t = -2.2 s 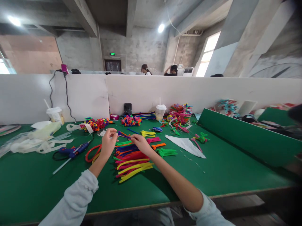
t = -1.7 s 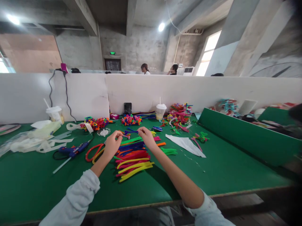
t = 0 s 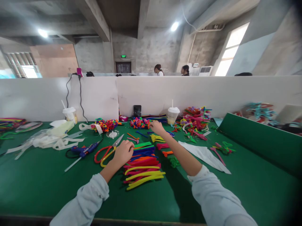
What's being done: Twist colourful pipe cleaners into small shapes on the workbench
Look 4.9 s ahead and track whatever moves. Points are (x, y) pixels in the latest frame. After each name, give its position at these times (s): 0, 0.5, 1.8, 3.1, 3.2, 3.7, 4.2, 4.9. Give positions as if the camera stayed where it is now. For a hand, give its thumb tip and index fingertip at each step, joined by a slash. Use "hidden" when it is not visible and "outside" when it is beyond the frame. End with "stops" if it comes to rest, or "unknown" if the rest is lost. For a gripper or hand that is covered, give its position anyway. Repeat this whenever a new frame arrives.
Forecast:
blue pipe cleaner: hidden hidden hidden (134, 143) (135, 145) (134, 141) (134, 142) (135, 151)
left hand: (132, 148)/(134, 149) (131, 147)/(133, 149) (132, 149)/(133, 149) (131, 140)/(130, 141) (130, 139)/(129, 141) (133, 140)/(132, 141) (134, 143)/(134, 145) (133, 143)/(133, 147)
right hand: (151, 127)/(150, 127) (145, 133)/(144, 134) (138, 139)/(137, 141) (137, 145)/(137, 148) (136, 146)/(136, 148) (135, 142)/(135, 146) (134, 143)/(139, 147) (133, 146)/(136, 150)

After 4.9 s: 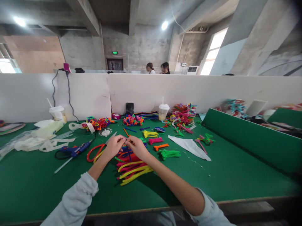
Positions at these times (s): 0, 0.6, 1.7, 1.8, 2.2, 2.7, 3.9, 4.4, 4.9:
blue pipe cleaner: (128, 147) (127, 142) (127, 140) (127, 140) (130, 145) (129, 142) (127, 141) (128, 144) (127, 145)
left hand: (126, 139)/(126, 143) (128, 140)/(126, 144) (128, 138)/(128, 142) (128, 138)/(128, 141) (127, 140)/(128, 142) (128, 140)/(128, 143) (127, 139)/(127, 136) (127, 141)/(125, 147) (127, 141)/(125, 147)

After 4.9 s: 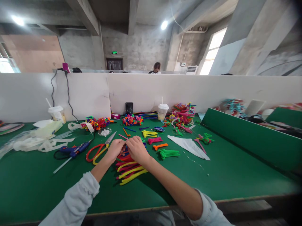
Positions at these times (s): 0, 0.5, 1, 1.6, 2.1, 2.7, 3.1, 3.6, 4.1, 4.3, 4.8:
blue pipe cleaner: (126, 145) (131, 149) (132, 149) (128, 149) (130, 149) (129, 148) (128, 149) (131, 146) (127, 141) (127, 142) (130, 138)
left hand: (126, 141)/(124, 147) (129, 140)/(127, 138) (127, 142)/(129, 138) (125, 140)/(128, 139) (127, 140)/(128, 139) (128, 140)/(129, 138) (127, 141)/(128, 141) (126, 138)/(125, 137) (126, 136)/(124, 135) (127, 137)/(126, 140) (122, 134)/(121, 138)
right hand: (128, 146)/(126, 147) (129, 140)/(129, 143) (130, 140)/(131, 143) (129, 140)/(131, 142) (131, 138)/(133, 141) (132, 139)/(134, 142) (131, 141)/(134, 143) (129, 140)/(131, 143) (129, 142)/(132, 146) (129, 142)/(132, 146) (135, 139)/(136, 142)

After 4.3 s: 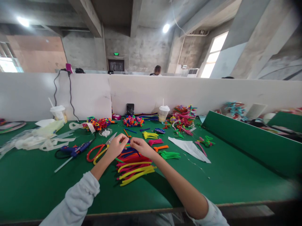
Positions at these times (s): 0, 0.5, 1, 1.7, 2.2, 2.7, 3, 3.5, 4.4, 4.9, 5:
blue pipe cleaner: (128, 143) (131, 139) (146, 127) (145, 130) hidden hidden hidden hidden hidden hidden hidden
left hand: (128, 138)/(127, 141) (123, 135)/(122, 139) (124, 136)/(123, 140) (127, 138)/(126, 144) (126, 146)/(126, 148) (125, 150)/(125, 151) (125, 147)/(125, 148) (121, 141)/(122, 142) (124, 137)/(124, 138) (126, 140)/(128, 141) (127, 142)/(129, 142)
right hand: (130, 143)/(133, 147) (136, 140)/(137, 143) (150, 124)/(148, 126) (150, 126)/(149, 127) (137, 140)/(136, 141) (130, 150)/(130, 150) (130, 146)/(130, 148) (134, 142)/(130, 142) (130, 142)/(130, 146) (130, 142)/(131, 142) (130, 142)/(131, 143)

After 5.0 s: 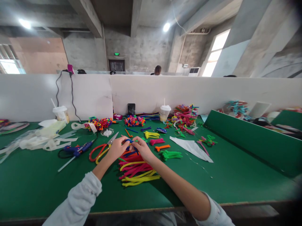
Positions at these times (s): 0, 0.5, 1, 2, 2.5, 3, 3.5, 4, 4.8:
blue pipe cleaner: (131, 143) (132, 143) (133, 146) (135, 150) (132, 145) (135, 149) (131, 145) (131, 142) (133, 149)
left hand: (129, 141)/(131, 142) (131, 140)/(132, 141) (131, 142)/(133, 143) (130, 144)/(133, 145) (130, 143)/(132, 145) (131, 145)/(133, 146) (130, 144)/(129, 148) (128, 141)/(130, 140) (130, 143)/(130, 142)

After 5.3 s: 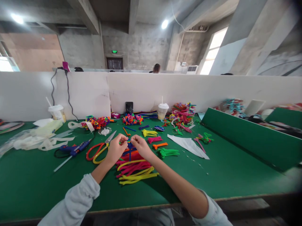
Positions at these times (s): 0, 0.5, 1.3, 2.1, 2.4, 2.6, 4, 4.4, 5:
blue pipe cleaner: (130, 149) (134, 150) (133, 150) (131, 150) (129, 148) (133, 145) (130, 128) (142, 128) (142, 128)
left hand: (126, 142)/(127, 141) (127, 146)/(129, 147) (127, 144)/(129, 144) (128, 141)/(129, 141) (128, 139)/(128, 138) (121, 135)/(121, 134) (121, 123)/(120, 125) (123, 125)/(121, 125) (127, 134)/(129, 133)
right hand: (131, 139)/(133, 143) (130, 140)/(132, 144) (131, 140)/(132, 143) (131, 141)/(132, 144) (132, 140)/(132, 142) (135, 136)/(137, 139) (136, 130)/(135, 130) (145, 123)/(144, 125) (144, 126)/(142, 128)

